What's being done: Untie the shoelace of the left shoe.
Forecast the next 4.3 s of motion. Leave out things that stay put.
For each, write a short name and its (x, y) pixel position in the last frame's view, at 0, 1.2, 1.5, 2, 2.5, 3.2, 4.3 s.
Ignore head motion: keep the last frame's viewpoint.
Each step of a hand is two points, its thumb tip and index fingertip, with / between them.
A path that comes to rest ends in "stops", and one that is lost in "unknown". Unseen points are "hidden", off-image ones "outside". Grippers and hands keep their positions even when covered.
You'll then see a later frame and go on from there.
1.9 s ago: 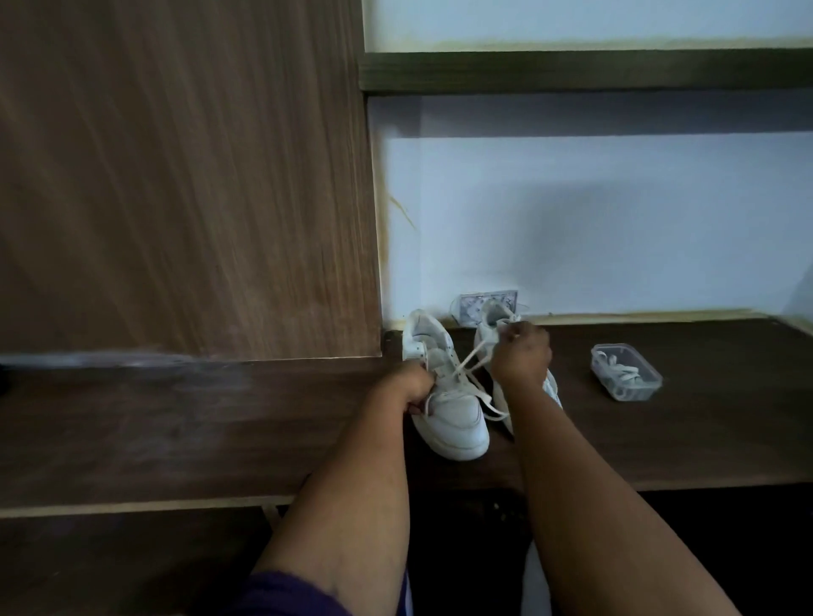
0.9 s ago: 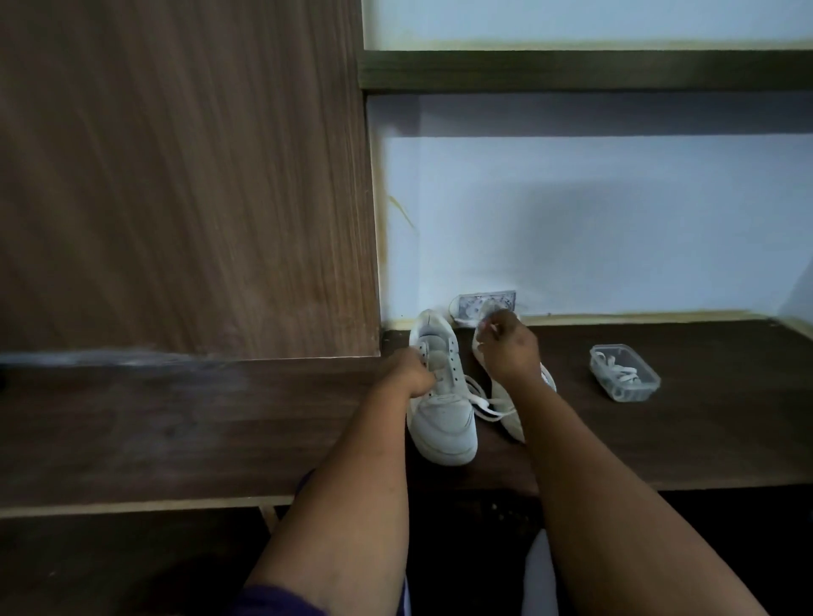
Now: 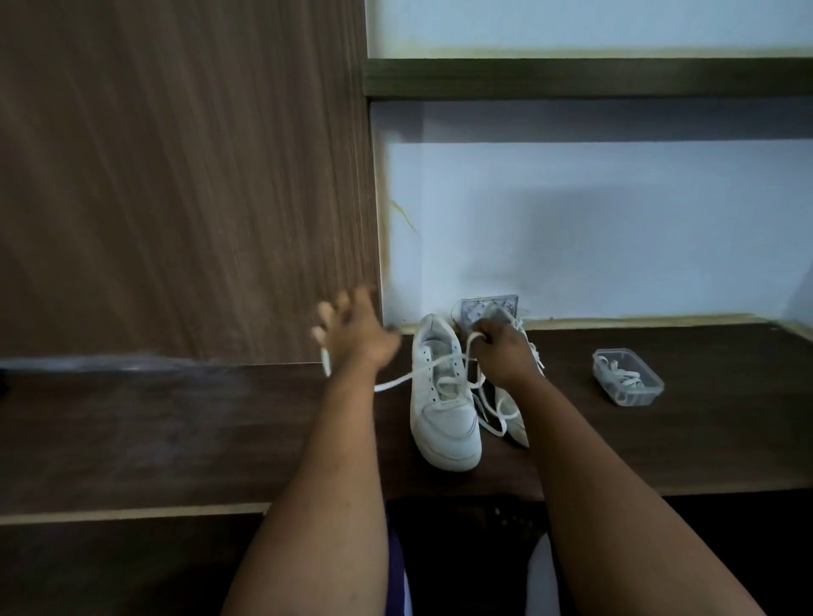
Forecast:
white shoelace: (445, 371) (460, 395) (463, 400) (428, 392) (448, 376) (433, 390) (441, 361)
left hand: (394, 325)/(370, 290) (412, 358)/(399, 368) (438, 366)/(443, 350) (454, 387)/(454, 370) (378, 330)/(378, 326) (454, 385)/(451, 384) (405, 314)/(415, 313)
right hand: (475, 330)/(465, 333) (475, 381)/(479, 380) (467, 367)/(471, 371) (456, 370)/(471, 385) (472, 374)/(477, 382) (472, 376)/(475, 383) (472, 376)/(468, 382)

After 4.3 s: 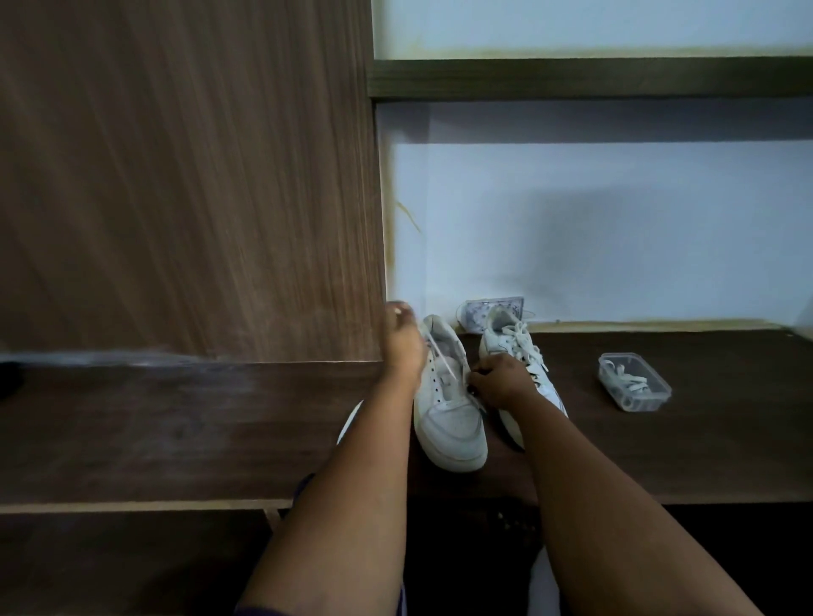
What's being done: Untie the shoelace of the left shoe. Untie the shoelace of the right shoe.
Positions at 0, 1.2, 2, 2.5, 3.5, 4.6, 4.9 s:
white sneaker: (448, 398) (455, 402) (445, 393) (445, 393) (445, 393) (427, 375) (428, 376)
white sneaker: (525, 375) (525, 375) (525, 375) (525, 375) (525, 375) (492, 386) (492, 390)
white shoelace: (442, 362) (383, 401) (360, 419) (345, 427) (288, 407) stops
left hand: (407, 315)/(417, 314) (443, 386)/(445, 368) (363, 408)/(358, 412) (334, 444)/(328, 442) (285, 420)/(262, 381) (456, 407)/(415, 345) (457, 391)/(406, 343)
right hand: (474, 378)/(470, 383) (474, 380)/(472, 389) (378, 408)/(387, 361) (364, 413)/(366, 408) (340, 371)/(331, 363) (467, 426)/(528, 372) (481, 374)/(519, 354)

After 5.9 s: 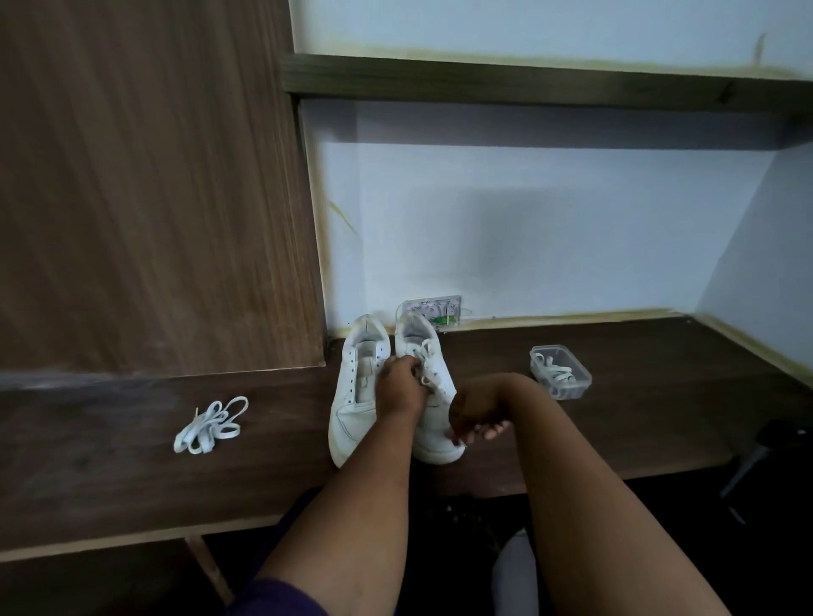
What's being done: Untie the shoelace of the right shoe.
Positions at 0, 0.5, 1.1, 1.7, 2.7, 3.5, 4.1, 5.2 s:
white shoelace: (426, 371) (429, 374) (428, 383) (431, 364) (420, 372) (440, 388) (440, 394) (454, 383)
left hand: (421, 378)/(421, 365) (428, 384)/(416, 373) (413, 379)/(412, 374) (437, 377)/(428, 383) (419, 392)/(423, 390) (414, 361)/(419, 364) (420, 364)/(425, 357) (423, 362)/(429, 352)
right hand: (458, 438)/(461, 441) (463, 435)/(464, 406) (463, 430)/(465, 433) (448, 378)/(441, 375) (413, 378)/(424, 384) (436, 392)/(439, 394) (427, 380)/(451, 385) (458, 365)/(467, 374)

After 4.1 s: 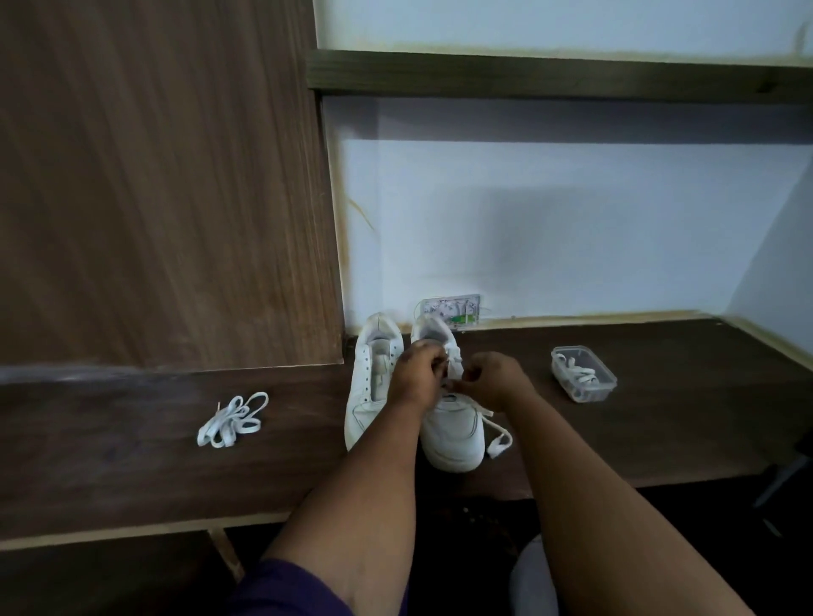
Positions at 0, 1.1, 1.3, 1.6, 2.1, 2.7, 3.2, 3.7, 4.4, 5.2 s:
white shoelace: (464, 394) (480, 382) (503, 371) (480, 389) (485, 379) (418, 344) (443, 376) (452, 380) (441, 381) (453, 385)
left hand: (440, 363)/(445, 356) (443, 361)/(449, 351) (444, 361)/(447, 360) (456, 354)/(453, 357) (449, 368)/(447, 348) (353, 241)/(351, 234) (404, 401)/(373, 397) (449, 336)/(430, 349) (430, 358)/(431, 365) (436, 331)/(413, 342)
right hand: (447, 379)/(472, 384) (480, 364)/(490, 373) (553, 369)/(552, 373) (492, 360)/(494, 352) (514, 319)/(505, 331) (449, 358)/(458, 356) (497, 342)/(497, 341) (450, 340)/(455, 345) (460, 358)/(450, 350) (446, 360)/(439, 351)

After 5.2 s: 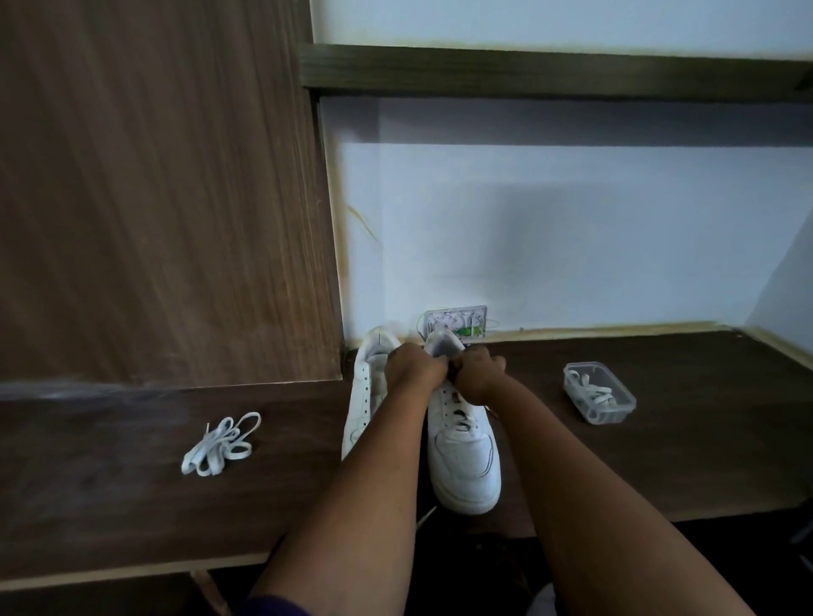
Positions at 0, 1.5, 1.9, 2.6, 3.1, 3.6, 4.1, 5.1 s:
white shoelace: (460, 406) (460, 397) (474, 385) (474, 397) (486, 407) (478, 407) (468, 392) (451, 383)
left hand: (441, 349)/(417, 359) (440, 355)/(438, 372) (454, 359)/(439, 376) (449, 361)/(432, 374) (463, 373)/(465, 373) (452, 355)/(455, 365) (426, 327)/(425, 334) (423, 322)/(422, 345)
right hand: (452, 379)/(444, 368) (448, 346)/(449, 332) (526, 326)/(521, 329) (524, 337)/(520, 338) (476, 348)/(481, 350) (462, 364)/(462, 372) stops

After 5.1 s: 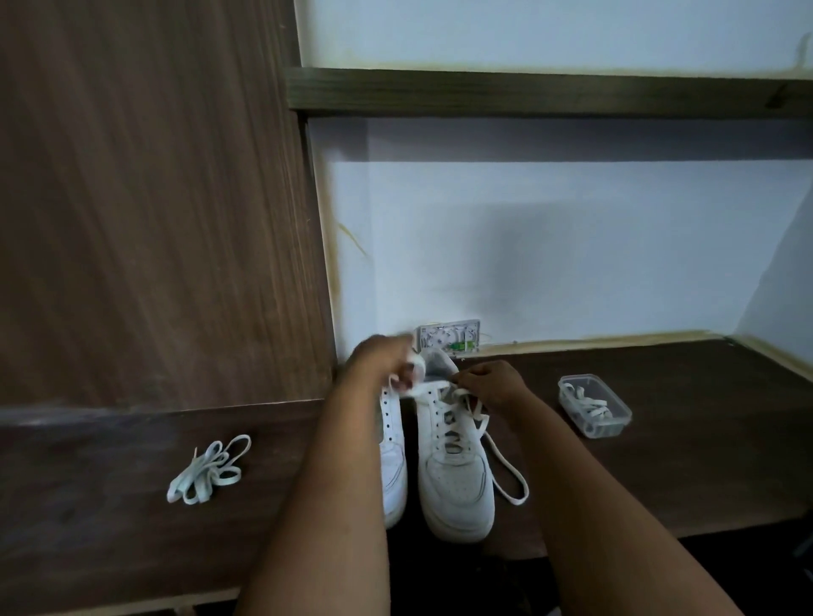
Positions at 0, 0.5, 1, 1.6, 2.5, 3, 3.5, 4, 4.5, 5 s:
white shoelace: (445, 400) (457, 421) (435, 395) (472, 414) (457, 433) (458, 432) (453, 436) (444, 427) (441, 407) (454, 432)
left hand: (414, 338)/(414, 362) (416, 307)/(425, 309) (416, 214)/(425, 220) (436, 376)/(418, 390) (444, 393)/(441, 401) (448, 399)/(443, 405) (444, 396)/(427, 411) (427, 408)/(411, 418) (420, 339)/(415, 343) (440, 380)/(434, 400)
right hand: (458, 378)/(457, 386) (463, 380)/(459, 386) (406, 387)/(412, 364) (518, 330)/(530, 324) (446, 390)/(447, 381) (449, 383)/(447, 382) (437, 380)/(449, 393) (438, 384)/(444, 382) (450, 380)/(446, 385) (454, 374)/(451, 374)

